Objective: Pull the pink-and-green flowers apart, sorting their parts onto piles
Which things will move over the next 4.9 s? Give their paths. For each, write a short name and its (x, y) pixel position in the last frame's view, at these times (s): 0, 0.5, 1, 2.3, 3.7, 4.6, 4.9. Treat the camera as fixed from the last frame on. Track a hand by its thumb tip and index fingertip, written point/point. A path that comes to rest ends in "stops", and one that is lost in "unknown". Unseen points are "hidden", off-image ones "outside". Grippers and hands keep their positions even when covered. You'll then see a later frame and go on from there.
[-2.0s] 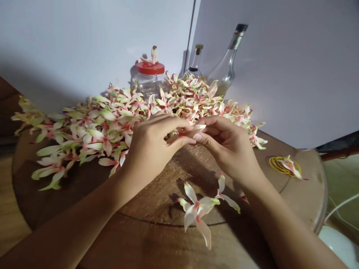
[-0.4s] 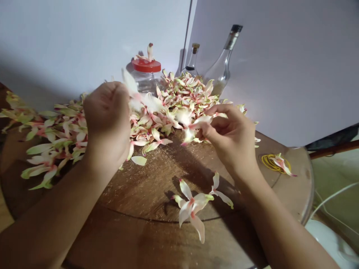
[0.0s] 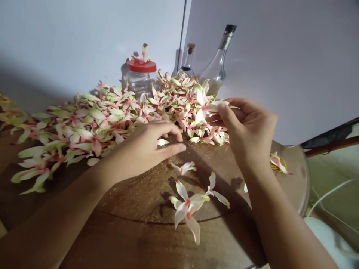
pink-and-green flower: (204, 108) (176, 144) (175, 137) (176, 141) (184, 130) hidden hidden
large pink-and-white flower: (188, 208) (188, 208) (188, 208) (188, 208) (188, 208) (188, 208) (193, 218)
left hand: (180, 141)/(178, 139) (180, 138)/(182, 141) (170, 128)/(172, 132) (180, 137)/(183, 134) (151, 106)/(153, 114) (195, 189)/(200, 181) (197, 229)/(201, 235)
right hand: (220, 107)/(217, 106) (179, 138)/(178, 135) (179, 138)/(180, 125) (181, 134)/(181, 138) (192, 127)/(202, 114) (262, 96)/(234, 112) (265, 97)/(234, 111)

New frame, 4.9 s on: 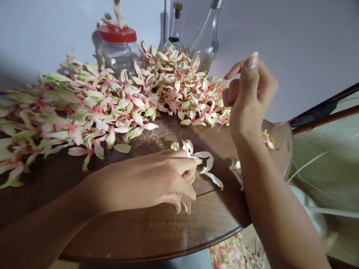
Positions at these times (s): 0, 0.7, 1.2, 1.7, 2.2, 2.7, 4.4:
large pink-and-white flower: (183, 196) (163, 121) (160, 117) (158, 126) (164, 123) (201, 97) hidden
left hand: (187, 204)/(190, 210) (169, 109)/(165, 107) (158, 107)/(161, 107) (148, 110)/(149, 117) (159, 113)/(159, 122) unknown
right hand: (261, 55)/(226, 83) (171, 102)/(177, 114) (161, 106)/(165, 110) (158, 115)/(161, 122) (162, 116)/(165, 127) (209, 86)/(212, 99) (205, 88)/(207, 101)

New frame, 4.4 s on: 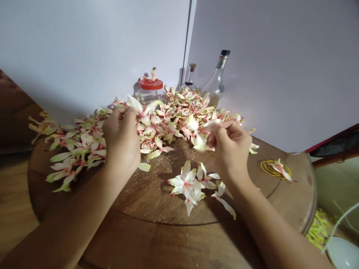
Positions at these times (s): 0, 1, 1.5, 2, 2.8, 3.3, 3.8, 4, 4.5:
three-petal flower piece with magenta tip: hidden (191, 144) (187, 141) (213, 156) (192, 215) (177, 255) stops
right hand: (214, 126)/(215, 135) (186, 149)/(189, 156) (186, 147)/(189, 155) (212, 144)/(211, 157) (189, 192)/(179, 170) (202, 166)/(190, 169) (210, 161)/(199, 151) (241, 179)/(230, 164) (244, 190)/(244, 192)

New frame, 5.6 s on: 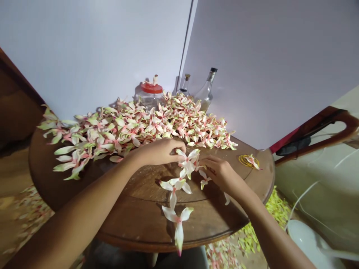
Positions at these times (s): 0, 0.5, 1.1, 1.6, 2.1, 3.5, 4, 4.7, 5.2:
pink-and-green flower: hidden (204, 158) (200, 147) (185, 136) (189, 137) (188, 147) (186, 148) (188, 145) (188, 145)
left hand: (185, 158)/(183, 157) (184, 152)/(183, 148) (190, 153)/(188, 142) (185, 136)/(186, 132) (187, 140)/(189, 135) (187, 147)/(186, 143) (186, 148)/(185, 145) (187, 147)/(185, 144) (186, 144)/(186, 145)
right hand: (202, 166)/(196, 167) (212, 161)/(211, 163) (205, 148)/(205, 148) (187, 138)/(188, 135) (195, 141)/(194, 137) unknown

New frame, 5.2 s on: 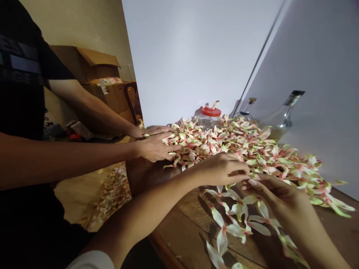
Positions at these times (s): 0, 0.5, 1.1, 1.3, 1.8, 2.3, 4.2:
three-petal flower piece with magenta tip: outside outside outside outside outside (237, 256) hidden
three-petal flower piece: (224, 228) (224, 228) (224, 228) (224, 228) (224, 228) (230, 221) hidden
pink-and-green flower: (250, 179) (247, 179) (267, 175) (271, 175) (328, 257) hidden hidden
left hand: (248, 177)/(246, 178) (242, 178)/(240, 182) (211, 138)/(210, 141) (215, 138)/(213, 141) (234, 199)/(237, 195) (234, 255)/(249, 209) unknown
right hand: (246, 184)/(244, 179) (245, 185)/(244, 180) (278, 173)/(284, 183) (283, 175)/(286, 182) (311, 221)/(292, 198) (256, 244)/(252, 203) unknown

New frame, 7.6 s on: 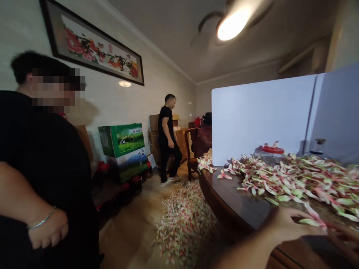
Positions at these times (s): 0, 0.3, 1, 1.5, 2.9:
pink-and-green flower: (314, 219) (327, 221) (326, 226) (324, 229) outside
left hand: (332, 239)/(320, 225) (337, 245)/(317, 219) (333, 241)/(318, 231) (324, 233)/(317, 230) (270, 196)/(265, 195)

